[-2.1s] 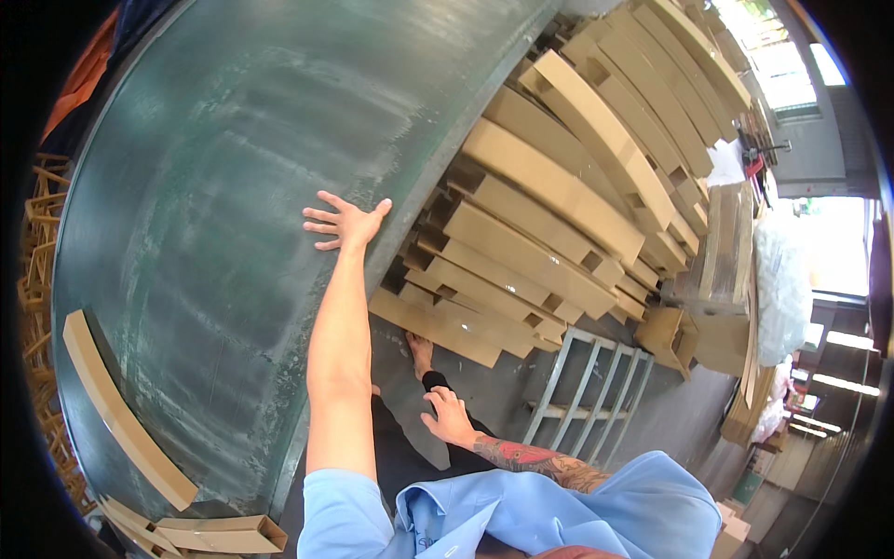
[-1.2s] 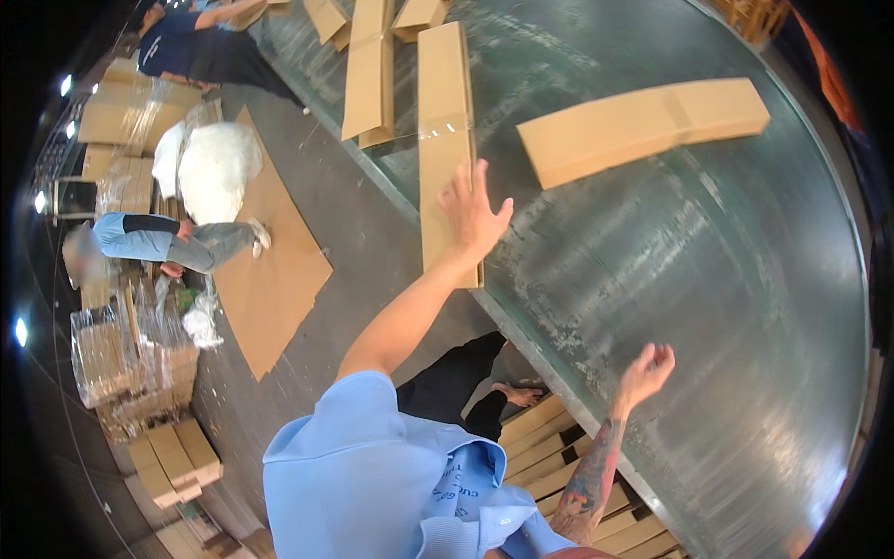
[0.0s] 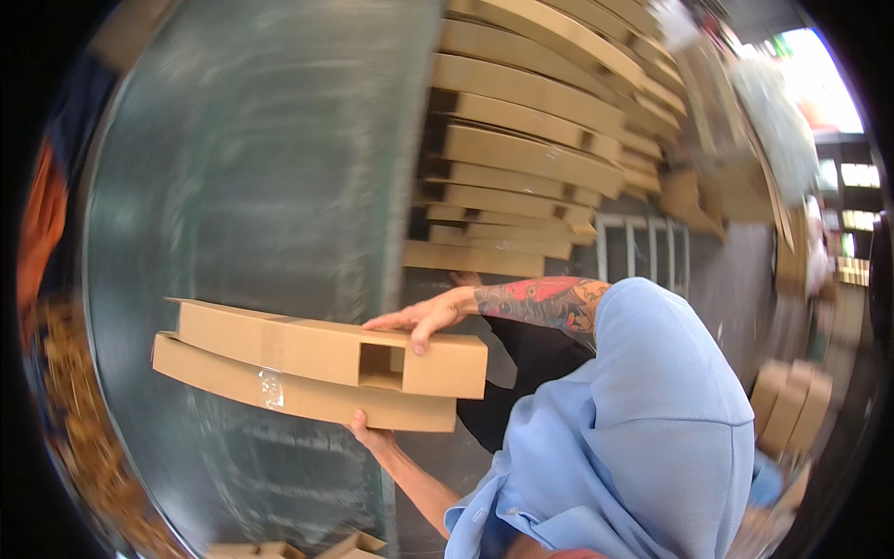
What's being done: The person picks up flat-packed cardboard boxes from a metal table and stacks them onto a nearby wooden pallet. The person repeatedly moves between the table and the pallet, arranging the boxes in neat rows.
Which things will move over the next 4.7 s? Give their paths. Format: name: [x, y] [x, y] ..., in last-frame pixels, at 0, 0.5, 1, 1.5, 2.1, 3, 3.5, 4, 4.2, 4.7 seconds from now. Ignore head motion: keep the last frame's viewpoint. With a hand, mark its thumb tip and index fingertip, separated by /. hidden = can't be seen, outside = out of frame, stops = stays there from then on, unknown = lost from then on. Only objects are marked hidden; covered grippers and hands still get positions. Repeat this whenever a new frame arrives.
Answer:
long taped cardboard box: [300, 393] [276, 242] outside [421, 28] hidden hidden hidden hidden hidden hidden
long cardboard box with square cutout: [328, 352] [342, 219] [393, 129] [436, 69] hidden hidden hidden hidden hidden hidden
long taped cardboard box: hidden hidden hidden hidden [256, 547] [250, 535] [254, 534] [252, 533] [257, 531] [264, 494]
long taped cardboard box: hidden hidden hidden hidden [200, 542] [187, 522] [189, 513] [184, 512] [193, 515] [212, 463]
left hand: [363, 413]/[339, 392] [296, 307]/[307, 283] [429, 11]/outside [282, 395]/[284, 392] [263, 464]/[262, 467] [248, 498]/[274, 517] [253, 501]/[278, 519] [253, 501]/[276, 516] [260, 502]/[277, 508] [305, 494]/[308, 482]
right hand: [424, 355]/[364, 331] [403, 326]/[384, 256] outside [364, 377]/[368, 368] [262, 208]/[267, 202] [215, 498]/[190, 485] [206, 460]/[198, 453] [214, 503]/[190, 492] [219, 500]/[197, 486] [272, 468]/[237, 441]

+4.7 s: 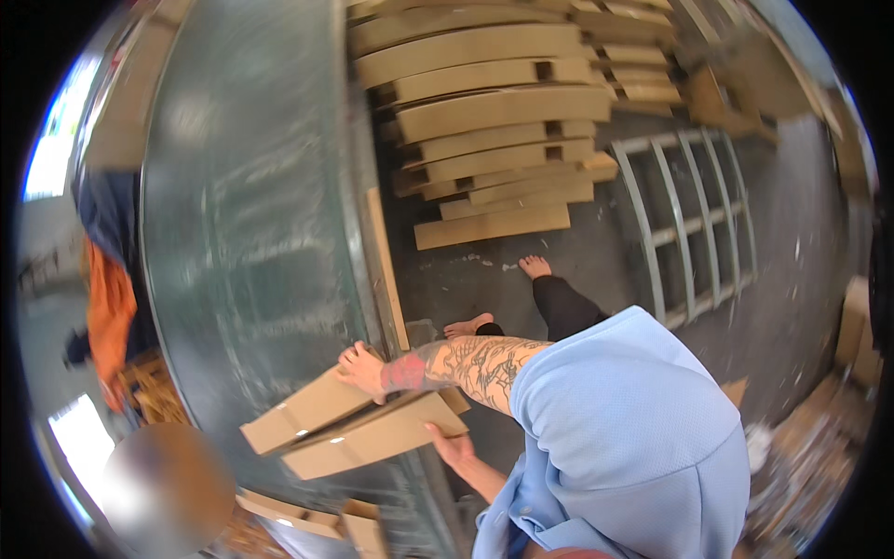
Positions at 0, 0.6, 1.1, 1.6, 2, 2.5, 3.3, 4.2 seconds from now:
long taped cardboard box: [374, 436] [401, 212] [706, 136] [696, 145] [655, 153] [673, 139] [662, 142] [662, 142]
long taped cardboard box: [310, 409] [477, 197] [714, 193] [698, 191] [659, 185] [679, 176] [671, 166] [671, 166]
left hand: [424, 427]/[426, 414] [457, 326]/[455, 294] [637, 191]/[636, 149] [651, 173]/[664, 154] [627, 185]/[630, 177] [639, 169]/[623, 138] [629, 168]/[612, 156] [540, 235]/[541, 233]
right hand: [384, 399]/[340, 373] [580, 274]/[543, 252] [677, 275]/[681, 260] [656, 198]/[670, 215] [630, 195]/[642, 195] [658, 192]/[670, 202] [658, 198]/[667, 205] [597, 202]/[598, 203]

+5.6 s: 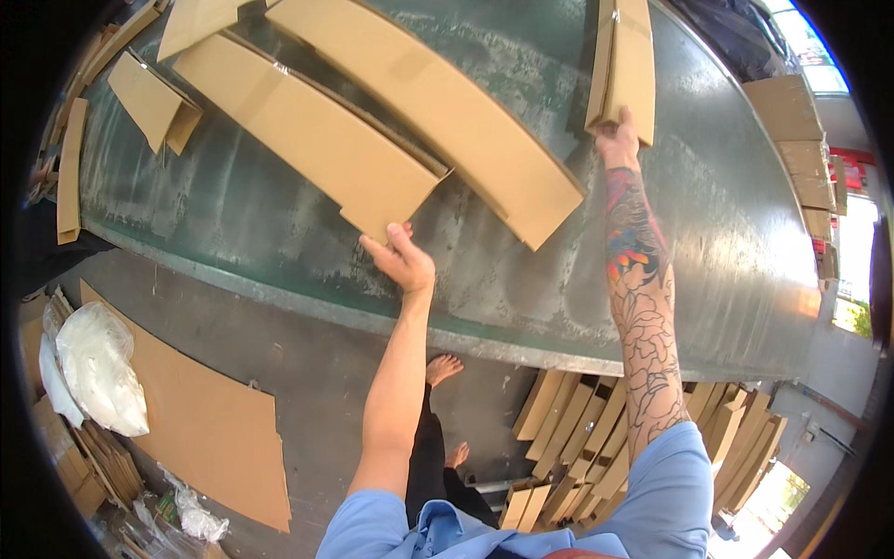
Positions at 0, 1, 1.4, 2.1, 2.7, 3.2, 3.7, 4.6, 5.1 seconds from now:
long taped cardboard box: [310, 133] [378, 267] [422, 288] [624, 548] outside [489, 522] [503, 518] [511, 512] [511, 512]
long taped cardboard box: [433, 105] [447, 185] [474, 230] [607, 518] outside [467, 519] [481, 507] [491, 513] [491, 513]
long taped cardboard box: [624, 63] [563, 194] [607, 270] [616, 539] outside [447, 532] [459, 519] stops
left hand: [390, 223]/[382, 218] [351, 260]/[343, 256] [408, 268]/[374, 239] [612, 524]/[608, 508] outside/[501, 558] [492, 510]/[493, 504] [494, 498]/[500, 495] [464, 475]/[461, 469] [552, 411]/[551, 408]
right hand: [625, 109]/[618, 108] [560, 277]/[563, 248] [563, 332]/[574, 319] [534, 552]/[540, 553] outside [453, 496]/[447, 495] [473, 474]/[466, 477] [409, 478]/[399, 481] [526, 456]/[520, 456]

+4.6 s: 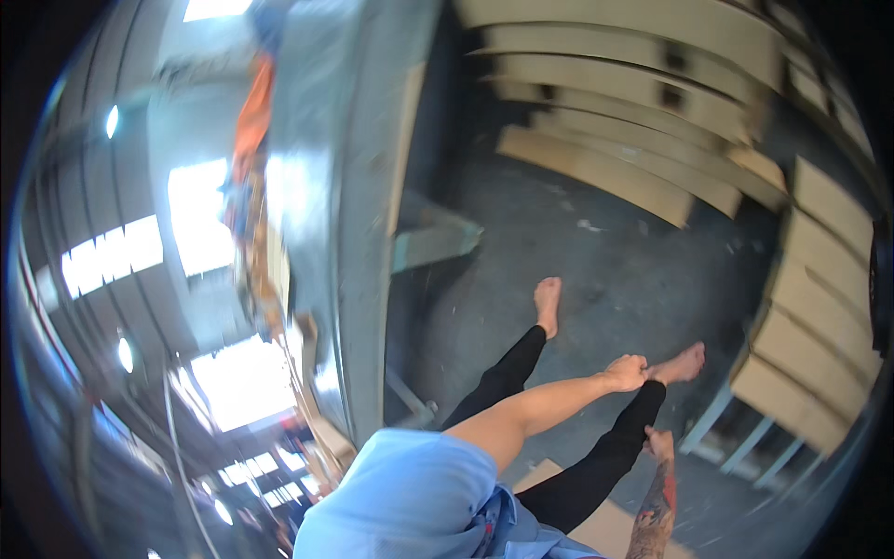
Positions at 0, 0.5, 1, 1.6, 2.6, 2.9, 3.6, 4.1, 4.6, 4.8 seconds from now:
flat unfolded cardboard sheet: [253, 299] [253, 299] [253, 299] [281, 273] [255, 332] [258, 382] [265, 469] hidden hidden hidden
long cardboard box with square cutout: [304, 338] [304, 338] [304, 338] [304, 338] [304, 338] [304, 338] [304, 338] [306, 320] [302, 345] [301, 349]
long cardboard box with square cutout: [327, 437] [327, 437] [327, 437] [327, 437] [327, 437] [327, 437] [327, 437] [327, 437] [326, 428] [314, 392]
left hand: [644, 371]/[643, 366] [397, 291]/[402, 288] [338, 328]/[335, 338] [337, 317]/[337, 327] [333, 324]/[332, 331] [344, 392]/[345, 403] [347, 384]/[351, 396] [341, 383]/[345, 394] [337, 427]/[334, 443] [320, 411]/[326, 410]
right hand: [648, 427]/[645, 439] [615, 272]/[623, 278] [316, 257]/[322, 255] [304, 212]/[318, 208] [261, 277]/[268, 271] [261, 332]/[269, 327] [282, 435]/[283, 431] [307, 311]/[291, 288] [309, 349]/[294, 327] [295, 356]/[306, 335]

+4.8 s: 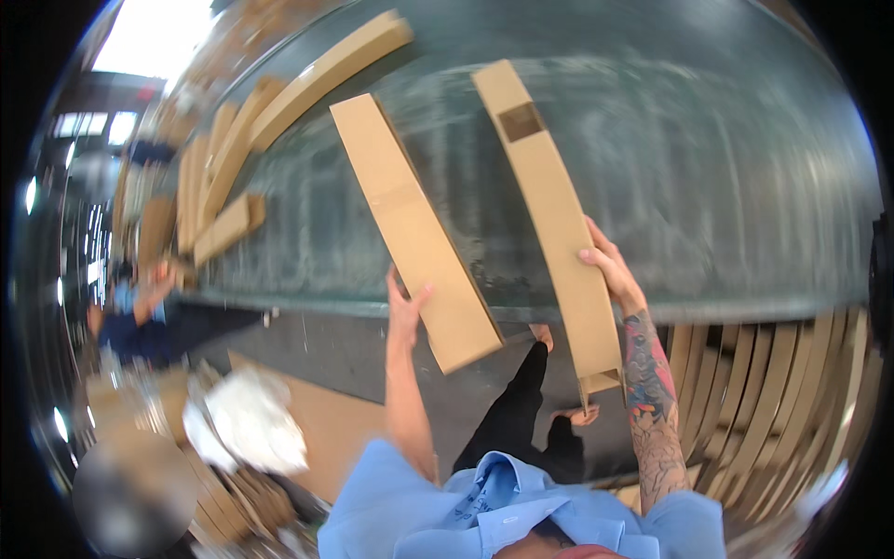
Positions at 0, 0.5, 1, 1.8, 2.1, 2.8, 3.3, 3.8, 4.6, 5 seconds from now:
long cardboard box with square cutout: [556, 224] [717, 451] [676, 511] [576, 524] [584, 491] [587, 500] [587, 500] [587, 500] hidden hidden
long cardboard box with square cutout: [415, 231] [743, 414] [718, 496] [608, 525] [608, 500] [609, 505] [609, 505] [609, 505] hidden hidden
left hand: [428, 291]/[398, 268] [675, 455]/[687, 419] [710, 482]/[710, 464] [618, 511]/[619, 505] [615, 484]/[619, 486] [606, 494]/[611, 486] [640, 518]/[645, 509] [530, 349]/[529, 348] [551, 412]/[526, 400] [520, 434]/[519, 435]
right hand: [582, 260]/[580, 221] [712, 475]/[709, 453] [677, 520]/[675, 508] [566, 523]/[562, 517] [571, 494]/[566, 489] [577, 490]/[565, 487] [559, 480]/[559, 478] [630, 505]/[629, 503] [736, 374]/[733, 377] [670, 328]/[667, 327]

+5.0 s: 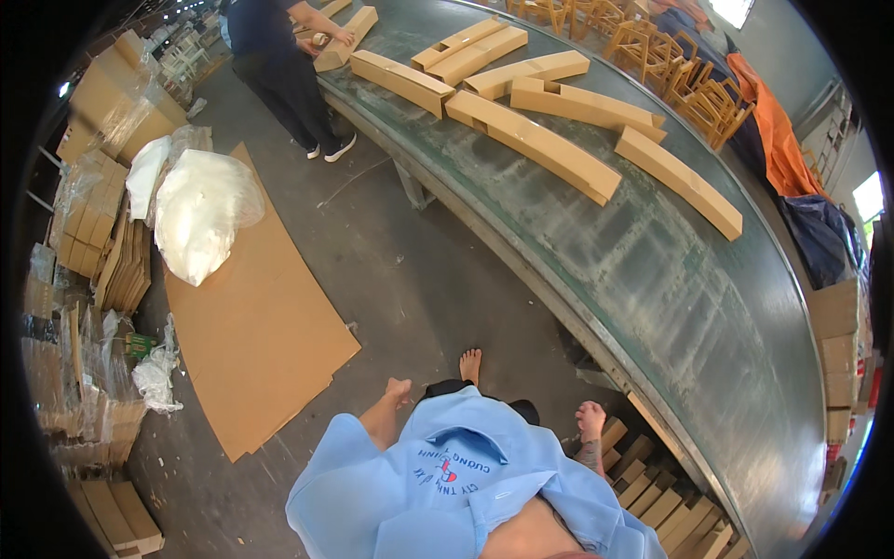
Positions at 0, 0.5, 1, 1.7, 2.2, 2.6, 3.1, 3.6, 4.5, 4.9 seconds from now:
long taped cardboard box: [680, 182] [680, 182] [673, 165] [654, 169] [591, 164] [595, 149] [576, 190] [579, 188] [582, 176] [571, 189]
long taped cardboard box: [535, 144] [535, 144] [535, 144] [546, 158] [575, 185] [576, 187] [576, 187] [579, 183] [571, 194] [566, 197]
long cardboard box with square cutout: [587, 105] [587, 105] [587, 105] [587, 105] [587, 105] [587, 105] [557, 100] [574, 137] [564, 139] [577, 183]
left hand: [407, 386]/[401, 390] [442, 306]/[427, 302] [504, 162]/[481, 164] [519, 140]/[493, 152] [559, 183]/[534, 205] [501, 155]/[469, 157] [516, 84]/[502, 88] [498, 106]/[500, 104] [507, 112]/[509, 119] [504, 127]/[506, 136]
right hand: [586, 403]/[584, 401] [625, 302]/[622, 306] [649, 177]/[663, 157] [621, 163]/[637, 143] [530, 135]/[550, 125] [594, 137]/[603, 129] [658, 213]/[678, 228] [660, 209]/[681, 228] [667, 220]/[678, 239] [681, 230]/[679, 239]

